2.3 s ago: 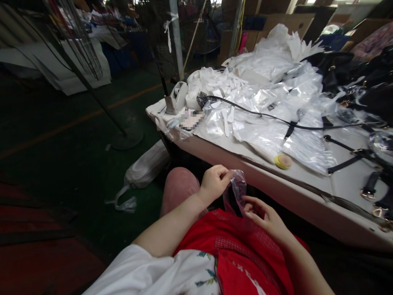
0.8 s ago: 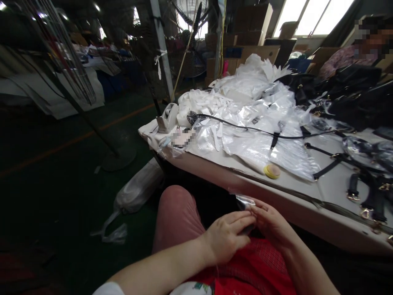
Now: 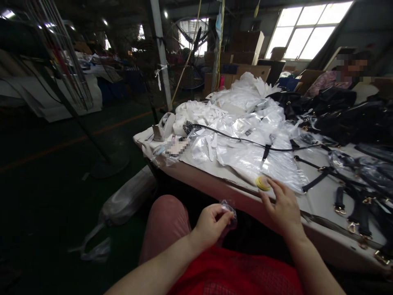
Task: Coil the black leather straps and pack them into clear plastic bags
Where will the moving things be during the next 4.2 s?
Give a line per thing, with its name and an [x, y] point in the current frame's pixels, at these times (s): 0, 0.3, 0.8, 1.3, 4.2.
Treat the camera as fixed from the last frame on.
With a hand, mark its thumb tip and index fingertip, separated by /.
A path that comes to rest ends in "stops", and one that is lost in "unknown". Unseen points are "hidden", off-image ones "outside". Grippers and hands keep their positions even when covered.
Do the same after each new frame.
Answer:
clear plastic sleeve bag: [229, 215] [231, 221] [232, 226] [231, 224] [249, 248]
black leather strap with gold clasps: [265, 147] [265, 147] [265, 147] [265, 147] [301, 190]
left hand: [232, 214]/[232, 222] [234, 224]/[234, 231] [235, 229]/[235, 235] [236, 229]/[234, 233] [249, 258]/[239, 262]
right hand: [258, 196]/[261, 184] [256, 191]/[256, 183] [237, 222]/[240, 229] [231, 222]/[238, 232] [297, 220]/[289, 215]

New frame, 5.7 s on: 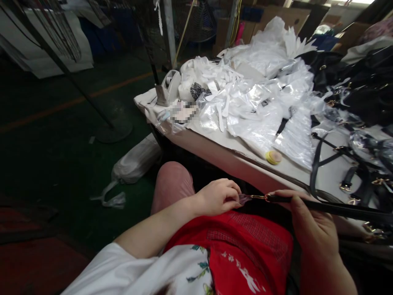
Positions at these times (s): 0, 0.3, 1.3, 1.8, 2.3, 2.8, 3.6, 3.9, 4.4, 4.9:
clear plastic sleeve bag: [244, 200] [248, 202] [250, 205] [258, 203] [246, 188] [246, 186] [246, 191] [246, 191] [251, 191] [251, 192]
black leather strap with gold clasps: [344, 209] [333, 202] [321, 203] [319, 196] [316, 179] [312, 163] [318, 168] [294, 159] [292, 164] [293, 168]
left hand: [240, 206]/[237, 208] [243, 208]/[243, 211] [249, 197]/[253, 204] [256, 197]/[257, 203] [242, 179]/[243, 186] [240, 178]/[241, 185] [241, 182]/[241, 189] [244, 182]/[244, 190] [247, 182]/[248, 190] [248, 184]/[248, 193]
right hand: [292, 199]/[279, 195] [278, 199]/[267, 198] [308, 187]/[273, 177] [318, 181]/[276, 175] [290, 176]/[278, 170] [278, 173]/[266, 167] [289, 176]/[275, 172] [299, 169]/[285, 166] [264, 186]/[257, 177] [279, 157]/[271, 156]

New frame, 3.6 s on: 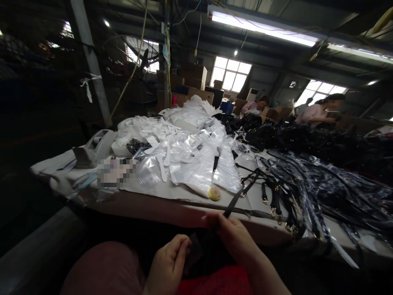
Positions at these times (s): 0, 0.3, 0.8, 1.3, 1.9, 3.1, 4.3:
clear plastic sleeve bag: [193, 251] [193, 251] [197, 248] [199, 249] [204, 235] [226, 216] [185, 262]
black leather strap with gold clasps: [235, 201] [221, 197] [221, 203] [227, 202] [227, 206] [245, 198] [253, 166]
left hand: [186, 242]/[189, 251] [188, 241]/[192, 251] [191, 239]/[195, 248] [193, 240]/[197, 251] [202, 221]/[206, 230] [227, 199]/[230, 207] [239, 153]/[245, 160]
right hand: [219, 217]/[211, 215] [226, 205]/[217, 206] [206, 237]/[200, 227] [214, 196]/[211, 196] [223, 206]/[211, 198] [257, 181]/[243, 172] [283, 128]/[246, 141]

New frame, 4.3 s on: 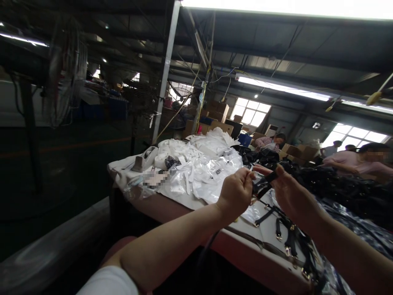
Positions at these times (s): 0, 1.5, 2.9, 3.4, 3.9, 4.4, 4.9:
clear plastic sleeve bag: [215, 234] [225, 227] [218, 238] [237, 229] [207, 279] [207, 281] [216, 272]
black leather strap with gold clasps: [260, 184] [238, 212] [218, 237] [237, 229] [207, 279] [207, 281] [209, 267]
left hand: [252, 174]/[256, 180] [275, 157]/[277, 162] [263, 193]/[263, 208] [191, 252]/[188, 254] [183, 260]/[171, 272] [181, 285]/outside [185, 277]/[185, 294]

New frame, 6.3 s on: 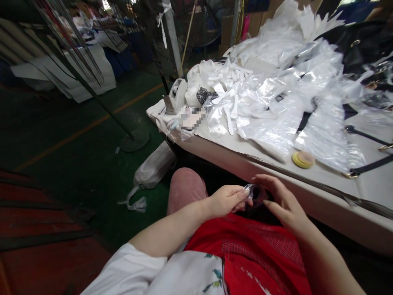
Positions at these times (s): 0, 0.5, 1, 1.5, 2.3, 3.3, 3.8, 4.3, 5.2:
clear plastic sleeve bag: [254, 196] [250, 197] [244, 206] [244, 203] [257, 192] hidden hidden [239, 177] [228, 144]
black leather strap with gold clasps: [255, 197] [250, 197] [244, 206] [244, 203] [257, 192] hidden hidden [239, 179] [228, 144]
left hand: [252, 192]/[253, 206] [243, 194]/[245, 190] [243, 190]/[241, 212] [241, 183]/[242, 201] [251, 204]/[243, 202] [235, 187]/[236, 193] unknown
right hand: [258, 197]/[253, 182] [252, 209]/[250, 220] [247, 209]/[242, 208] [246, 199]/[243, 199] [278, 180]/[273, 195] unknown

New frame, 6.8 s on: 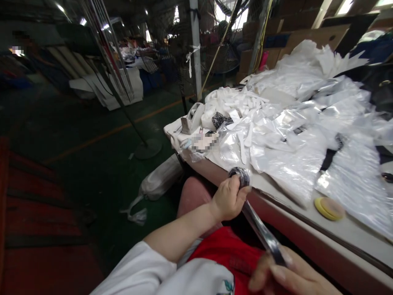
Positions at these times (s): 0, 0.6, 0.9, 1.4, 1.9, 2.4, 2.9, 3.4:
clear plastic sleeve bag: [247, 205] [257, 224] [250, 222] [263, 218] [258, 227] [256, 237] [257, 245] [260, 256]
black leather strap with gold clasps: [247, 205] [259, 224] [252, 220] [263, 218] [258, 227] [256, 237] [257, 245] [260, 256]
left hand: [250, 191]/[247, 189] [262, 220]/[249, 236] [252, 206]/[250, 227] [256, 198]/[263, 210] [263, 206]/[262, 206] [260, 210]/[258, 218] [268, 224]/[266, 231] [265, 235]/[263, 241]
right hand: [268, 262]/[254, 282] [279, 221]/[266, 226] [283, 218]/[264, 220] [268, 215]/[258, 214] [259, 232]/[255, 224] [263, 236]/[257, 239] [261, 237]/[252, 236] [259, 248]/[254, 248]

